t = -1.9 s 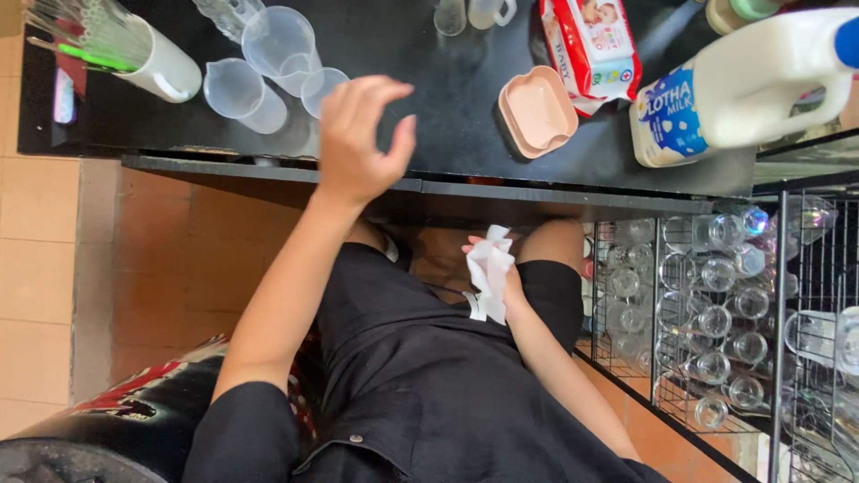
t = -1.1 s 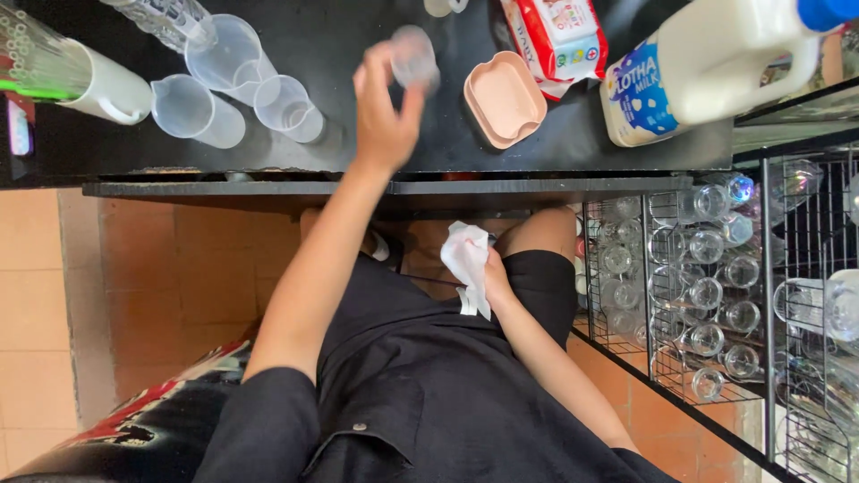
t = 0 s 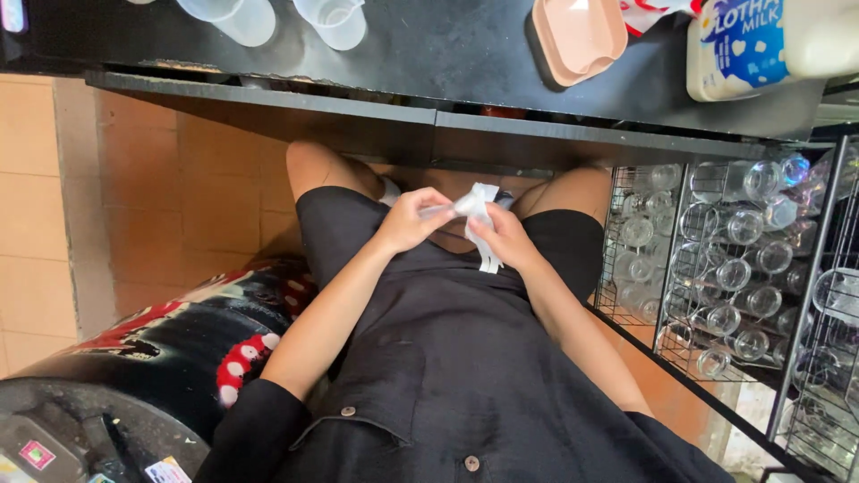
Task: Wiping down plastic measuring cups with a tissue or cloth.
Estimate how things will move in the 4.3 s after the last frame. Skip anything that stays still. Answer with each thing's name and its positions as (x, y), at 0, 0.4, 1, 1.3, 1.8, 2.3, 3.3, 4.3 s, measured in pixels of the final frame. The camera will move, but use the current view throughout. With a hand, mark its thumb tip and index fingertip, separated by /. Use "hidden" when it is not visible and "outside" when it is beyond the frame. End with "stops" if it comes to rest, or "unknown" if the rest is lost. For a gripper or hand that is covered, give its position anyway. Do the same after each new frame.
white tissue: (478, 207) (479, 215) (474, 217) (471, 220) (501, 200) (465, 218) (461, 213) (477, 194)
clear double-ended plastic jigger: (444, 209) (443, 212) (449, 229) (444, 217) (438, 202) (432, 201) (433, 193) (449, 211)
left hand: (452, 215)/(451, 212) (450, 220)/(448, 203) (454, 227)/(462, 224) (451, 229)/(449, 204) (442, 210)/(457, 204) (447, 211)/(449, 201) (440, 202)/(449, 189) (458, 217)/(459, 202)
right hand: (471, 221)/(463, 215) (465, 234)/(463, 213) (471, 220)/(462, 218) (469, 214)/(459, 216) (510, 199)/(494, 194) (459, 238)/(447, 234) (444, 248)/(445, 219) (468, 217)/(468, 194)

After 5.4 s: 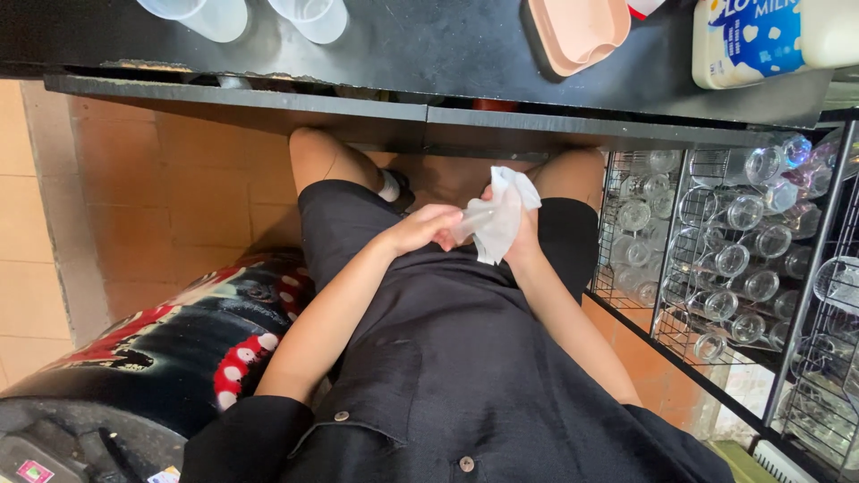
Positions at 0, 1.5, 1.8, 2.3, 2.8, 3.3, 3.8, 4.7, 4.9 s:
white tissue: (502, 212) (489, 184) (467, 210) (465, 198) (463, 206) (463, 197) (468, 195) (475, 192) (482, 192)
clear double-ended plastic jigger: (468, 223) (454, 211) (448, 205) (445, 185) (447, 188) (447, 187) (444, 183) (452, 185) (465, 192)
left hand: (458, 214)/(467, 222) (468, 232)/(461, 195) (445, 193)/(451, 176) (451, 197)/(446, 192) (448, 199)/(447, 192) (447, 195)/(449, 187) (436, 180)/(438, 174) (429, 176)/(431, 173) (447, 192)/(449, 191)
right hand: (508, 187)/(495, 188) (472, 194)/(467, 185) (466, 210)/(458, 199) (446, 218)/(456, 198) (451, 224)/(451, 205) (450, 218)/(454, 191) (457, 214)/(459, 194) (474, 204)/(467, 196) (469, 202)/(472, 191)

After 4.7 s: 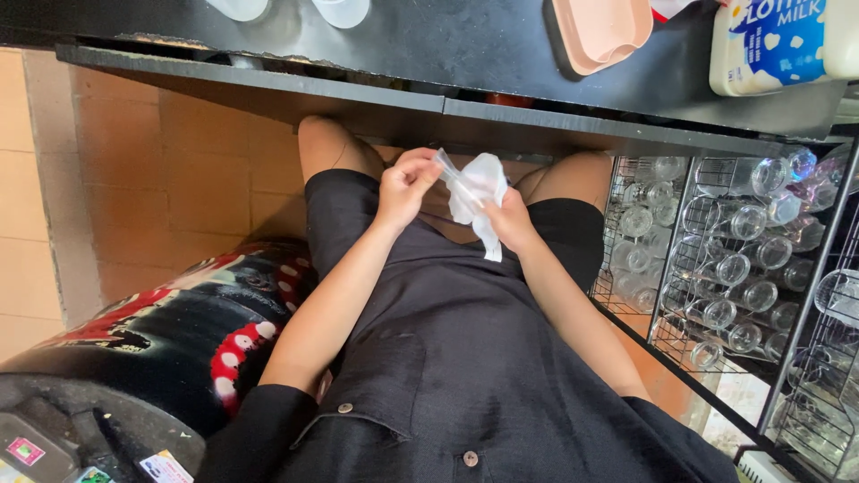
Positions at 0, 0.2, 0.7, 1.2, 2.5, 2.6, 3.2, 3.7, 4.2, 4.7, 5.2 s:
white tissue: (479, 186) (487, 186) (511, 177) (481, 183) (511, 168) (491, 178) (477, 202) (486, 184) (466, 183) stops
clear double-ended plastic jigger: (456, 178) (470, 186) (447, 161) (446, 161) (446, 181) (447, 184) (447, 195) (437, 174) (424, 163) (444, 185) (443, 192)
left hand: (434, 167)/(437, 165) (452, 184)/(454, 183) (421, 158)/(426, 161) (422, 157)/(427, 158) (459, 188)/(446, 172) (459, 194)/(447, 176) (447, 197)/(454, 182) (445, 174)/(455, 173) (444, 174)/(444, 170) (459, 197)/(454, 185) (457, 189)/(445, 187)
right hand: (478, 199)/(471, 190) (473, 195)/(477, 185) (491, 176)/(516, 161) (492, 190)/(477, 183) (524, 180)/(499, 171) (499, 191)/(479, 188) (486, 185)/(465, 193) (506, 176)/(480, 176) (442, 229)/(445, 185) (450, 217)/(452, 193) (452, 209)/(463, 193)

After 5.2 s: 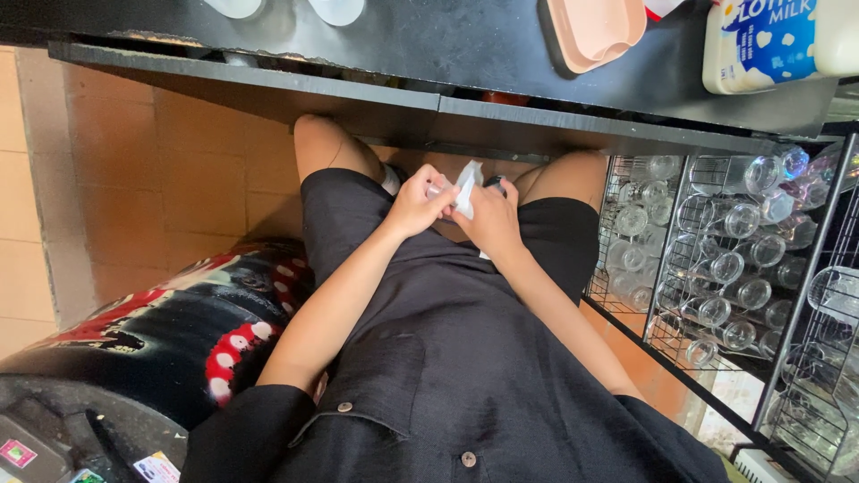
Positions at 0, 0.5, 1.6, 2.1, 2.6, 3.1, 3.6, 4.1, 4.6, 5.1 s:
white tissue: (467, 189) (487, 176) (493, 168) (480, 192) (480, 183) (481, 204) (504, 181) (488, 166) (493, 200) (473, 229)
clear double-ended plastic jigger: (442, 193) (451, 190) (446, 177) (445, 188) (435, 182) (442, 195) (451, 152) (454, 166) (469, 189) (461, 211)
left hand: (456, 190)/(444, 188) (426, 161)/(436, 190) (416, 153)/(425, 179) (429, 164)/(422, 176) (406, 152)/(412, 176) (448, 192)/(442, 181) (424, 166)/(440, 163) (441, 186)/(439, 189) (469, 219)/(466, 210) (463, 218)/(463, 199)
right hand: (451, 210)/(462, 195) (508, 183)/(484, 172) (483, 198)/(479, 185) (515, 177)/(471, 183) (452, 234)/(451, 196) (521, 171)/(469, 189) (556, 181)/(498, 166) (491, 199)/(462, 177) (479, 212)/(481, 184) (475, 226)/(461, 215)

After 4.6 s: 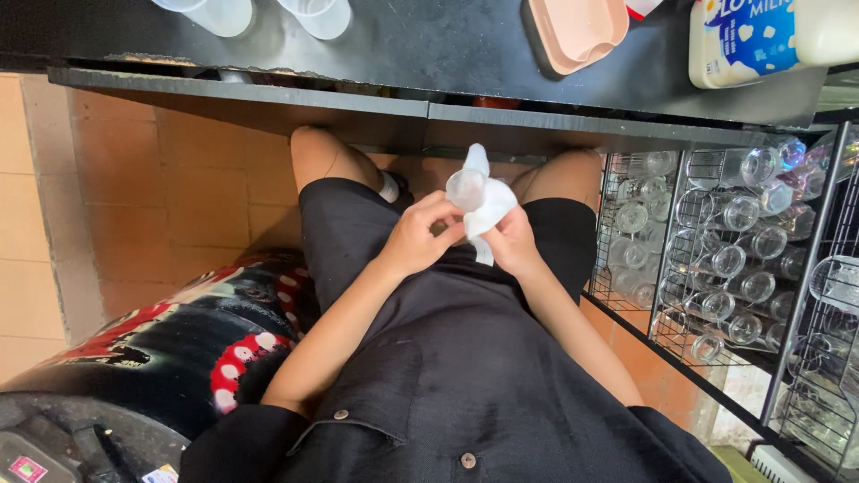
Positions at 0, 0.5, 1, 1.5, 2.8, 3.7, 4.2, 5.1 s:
white tissue: (489, 205) (470, 235) (468, 214) (457, 255) (471, 209) (479, 214) (482, 193) (494, 193)
clear double-ended plastic jigger: (463, 196) (456, 219) (449, 202) (457, 214) (435, 202) (445, 215) (415, 182) outside
left hand: (464, 226)/(461, 217) (454, 226)/(453, 208) (448, 209)/(431, 209) (444, 214)/(442, 205) (437, 207)/(446, 178) (450, 225)/(462, 192) (425, 194)/(427, 161) (282, 43)/(217, 19)
right hand: (474, 218)/(476, 190) (473, 232)/(459, 222) (459, 236)/(464, 219) (478, 256)/(448, 234) (488, 202)/(471, 204) (467, 239)/(450, 229) (486, 209)/(461, 208) (514, 200)/(475, 187)

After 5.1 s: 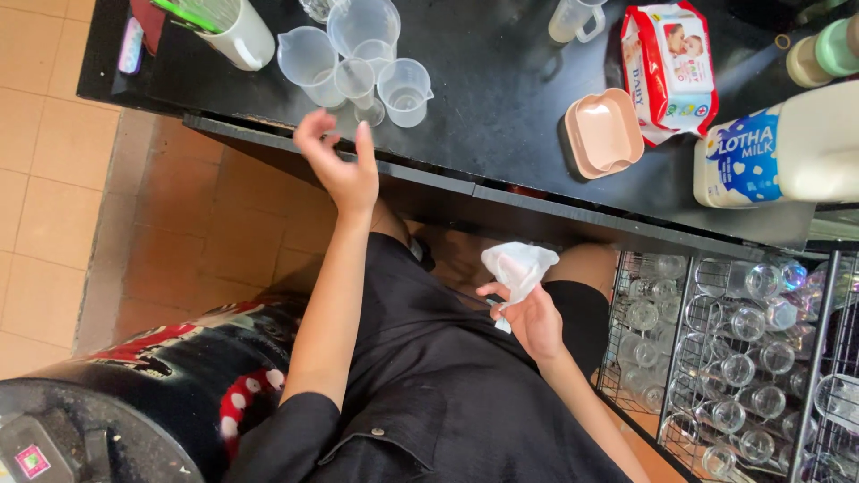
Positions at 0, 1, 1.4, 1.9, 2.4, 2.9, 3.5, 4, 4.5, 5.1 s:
white tissue: (518, 268) (537, 276) (540, 275) (574, 257) (505, 292) (508, 296) (526, 301) (512, 301) (507, 310) (504, 299)
small clear measuring cup with handle: (573, 19) (585, 7) (571, 46) (533, 239) (501, 288) (489, 282) (499, 285) (494, 285) (488, 293) (490, 283)
left hand: (370, 129)/(329, 107) (605, 77)/(619, 25) (588, 91)/(592, 50) (508, 257)/(518, 241) (508, 277)/(522, 258) (476, 260)/(490, 255) (479, 262)/(493, 271) (478, 258)/(490, 263) (481, 302)/(488, 264) (477, 280)/(485, 257)
right hand: (535, 277)/(501, 261) (564, 285)/(526, 271) (568, 282)/(531, 272) (569, 286)/(544, 268) (491, 315)/(494, 326) (504, 336)/(486, 307) (532, 319)/(536, 319) (509, 331)/(501, 320) (528, 342)/(493, 304) (491, 339)/(483, 304)

